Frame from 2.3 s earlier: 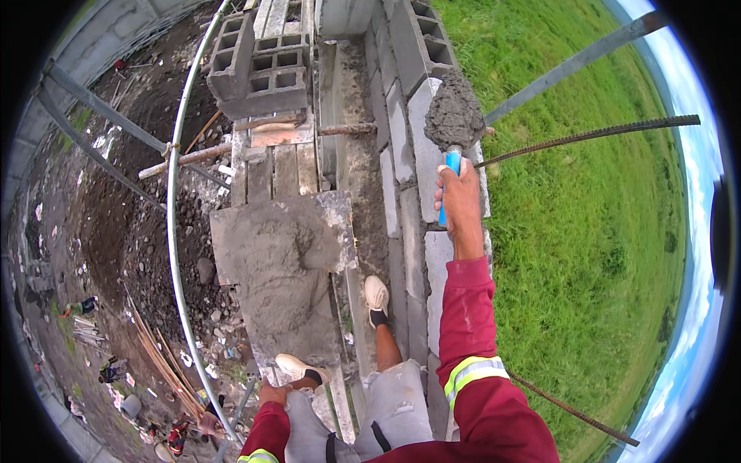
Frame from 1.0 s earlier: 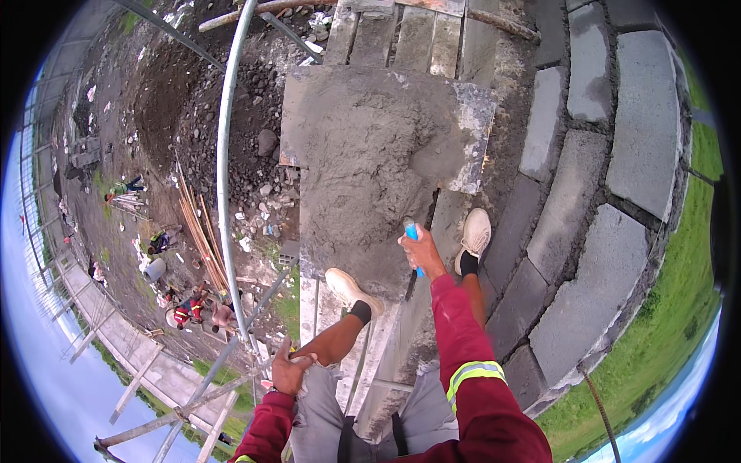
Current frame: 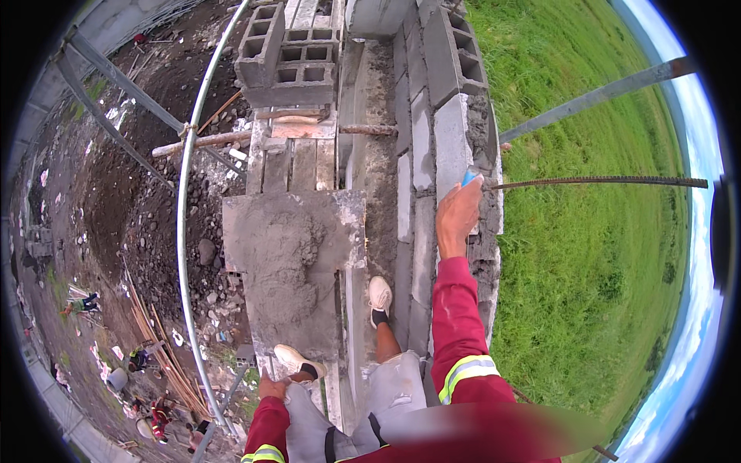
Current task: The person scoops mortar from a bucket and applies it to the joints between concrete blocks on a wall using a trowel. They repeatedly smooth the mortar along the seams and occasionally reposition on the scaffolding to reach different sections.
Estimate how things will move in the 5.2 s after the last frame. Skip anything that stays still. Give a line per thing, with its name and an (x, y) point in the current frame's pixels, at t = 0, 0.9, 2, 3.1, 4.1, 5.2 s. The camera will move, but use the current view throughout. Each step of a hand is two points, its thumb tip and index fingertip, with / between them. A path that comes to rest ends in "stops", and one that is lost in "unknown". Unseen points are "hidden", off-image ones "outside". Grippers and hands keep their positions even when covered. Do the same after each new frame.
trowel with blue handle: (472, 172) (307, 273) (480, 161) (324, 289) (430, 217) (426, 249)
left hand: (290, 379)/(264, 366) (272, 407)/(253, 401) (296, 387)/(269, 371) (280, 412)/(258, 402) (291, 391)/(264, 376) (261, 426)/(265, 422)
right hand: (459, 185)/(472, 183) (306, 283)/(311, 282) (466, 175)/(480, 171) (315, 295)/(326, 298) (428, 239)/(421, 244) (407, 271)/(412, 271)

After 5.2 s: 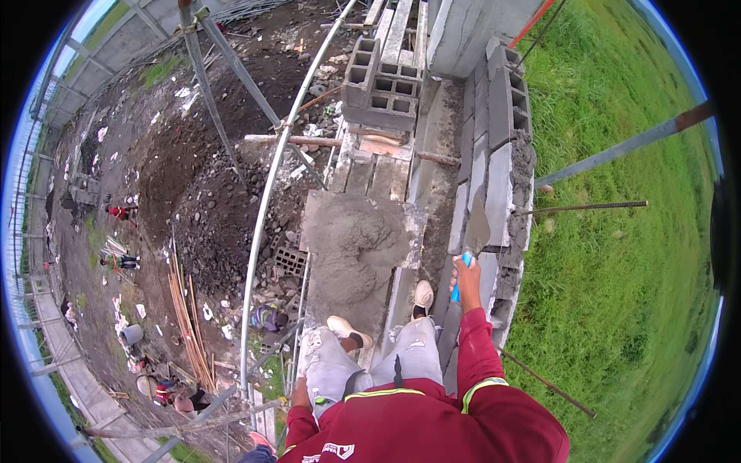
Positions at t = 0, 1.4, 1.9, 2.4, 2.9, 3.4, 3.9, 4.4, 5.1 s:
trowel with blue handle: (471, 245) (504, 196) (492, 223) (500, 198) (506, 183) (509, 162) (514, 132) (499, 120) (454, 216)
left hand: (303, 376)/(305, 376) (329, 104)/(323, 108) (387, 80)/(384, 84) (357, 83)/(354, 86) (368, 81)/(363, 85) (359, 85)/(356, 88) (365, 85)/(361, 89) (367, 84)/(365, 87) (410, 115)/(414, 119)
right hand: (457, 258)/(460, 260) (490, 187)/(493, 198) (483, 209)/(479, 221) (491, 183)/(484, 190) (496, 179)/(501, 189) (505, 158)/(495, 154) (507, 131)/(512, 142) (490, 108)/(489, 120) (443, 201)/(437, 213)

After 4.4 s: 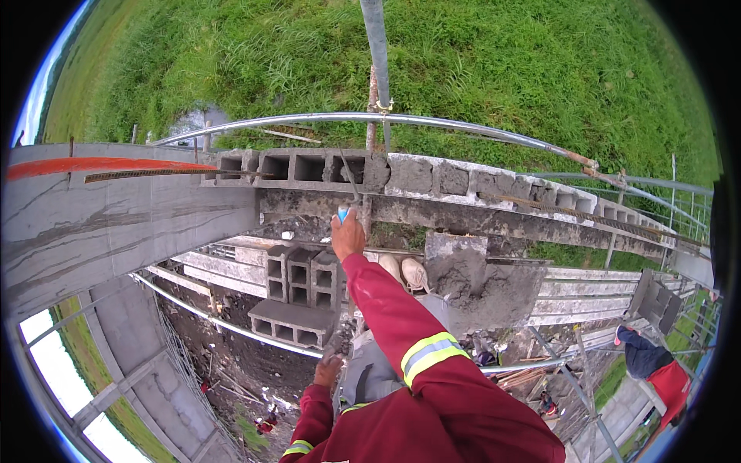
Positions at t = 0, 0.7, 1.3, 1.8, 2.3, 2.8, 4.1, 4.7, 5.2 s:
trowel with blue handle: (346, 201) (480, 267) (413, 343) (437, 311) (463, 344) (475, 271) (421, 342) (441, 319) (490, 344)
left hand: (339, 356)/(336, 349) (371, 317)/(364, 301) (381, 292)/(380, 265) (392, 279)/(404, 256) (390, 289)/(393, 261) (395, 324)/(385, 296) (378, 277)/(383, 244) (383, 281)/(393, 250) (389, 317)/(386, 286)
right hand: (336, 219)/(349, 216) (471, 289)/(474, 281) (411, 336)/(405, 339) (433, 308)/(431, 311) (460, 346)/(458, 346) (478, 284)/(474, 288) (418, 335)/(415, 337) (439, 316)/(437, 316) (484, 352)/(488, 348)

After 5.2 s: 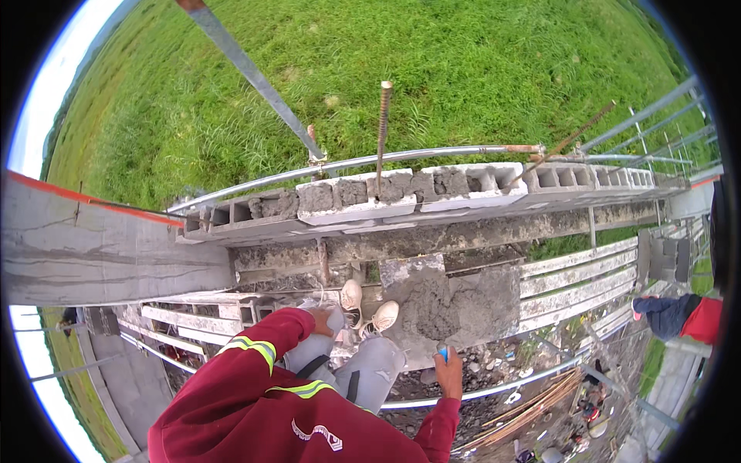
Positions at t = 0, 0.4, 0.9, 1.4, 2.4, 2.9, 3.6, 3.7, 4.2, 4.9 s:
trowel with blue handle: (441, 345) (323, 227) (320, 219) (265, 221) (397, 357) (413, 331) (423, 320) (386, 287) (267, 207) (290, 225)
left hand: (334, 335)/(331, 308) (325, 348)/(318, 340) (318, 377)/(318, 372) (308, 373)/(308, 373) (313, 308)/(314, 281) (317, 303)/(323, 276) (335, 333)/(328, 313) (331, 331)/(322, 316) (328, 397)/(326, 394) (305, 375)/(301, 371)
right hand: (434, 353)/(442, 351) (331, 239)/(337, 228) (315, 233)/(324, 226) (266, 234)/(271, 230) (389, 351)/(385, 355) (410, 327)/(409, 328) (418, 333)/(425, 331) (387, 298)/(396, 291) (276, 221)/(279, 214) (291, 246)/(296, 236)

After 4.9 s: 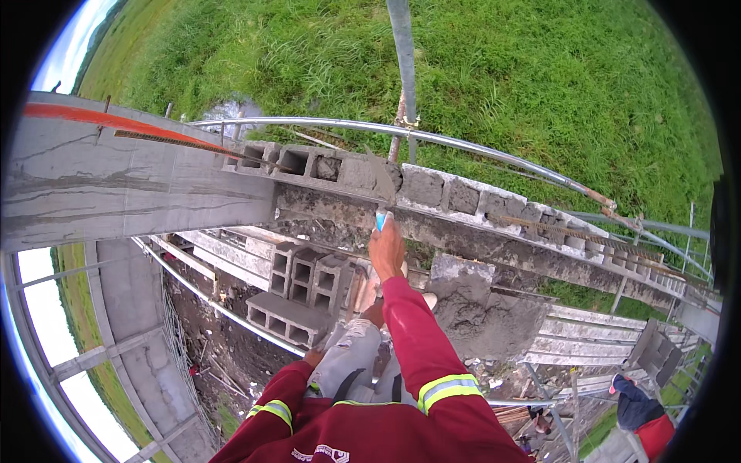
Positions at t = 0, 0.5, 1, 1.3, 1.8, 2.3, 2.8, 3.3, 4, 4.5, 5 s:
trowel with blue handle: (383, 207) (448, 367) (457, 353) (447, 335) (466, 381) (425, 238) (390, 199) (326, 176) (454, 345) (436, 325) (451, 350)
left hand: (332, 352)/(328, 344) (379, 291)/(375, 259) (386, 287)/(409, 260) (383, 293)/(404, 266) (380, 316)/(383, 288) (335, 331)/(324, 321) (344, 390)/(345, 384) (342, 386)/(342, 380) (363, 284)/(353, 270) (373, 278)/(383, 248) (373, 289)/(381, 256)
right hand: (377, 232)/(386, 222) (441, 362)/(441, 367) (454, 350)/(453, 354) (445, 332)/(444, 332) (460, 384)/(462, 384) (430, 256)/(438, 248) (385, 216)/(391, 215) (327, 189)/(333, 186) (447, 344)/(447, 348) (434, 320)/(431, 322) (447, 350)/(446, 352)

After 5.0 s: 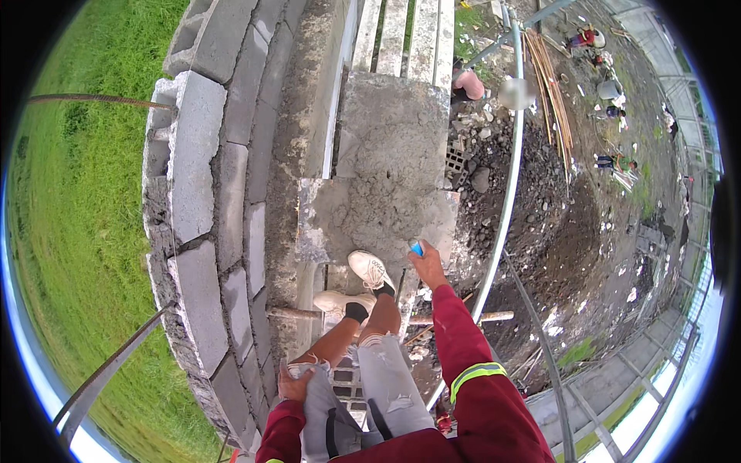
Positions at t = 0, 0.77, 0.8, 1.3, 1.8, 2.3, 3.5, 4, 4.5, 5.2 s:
trowel with blue handle: (412, 242) (215, 390) (211, 395) (203, 403) (224, 422) (353, 246) (421, 230) (229, 374) (212, 409) (216, 423)
left hand: (313, 373)/(282, 359) (377, 406)/(373, 401) (392, 408)/(388, 403) (471, 393)/(473, 385) (463, 393)/(459, 386) (314, 410)/(330, 401) (327, 376)/(292, 366) (347, 392)/(340, 384) (482, 392)/(483, 387) (468, 388)/(469, 381)
right hand: (409, 251)/(416, 247) (221, 397)/(223, 380) (218, 400)/(218, 385) (217, 409)/(211, 401) (237, 426)/(233, 419) (367, 261)/(369, 245) (420, 244)/(427, 233) (241, 388)/(237, 365) (220, 410)/(215, 404) (221, 422)/(215, 417)

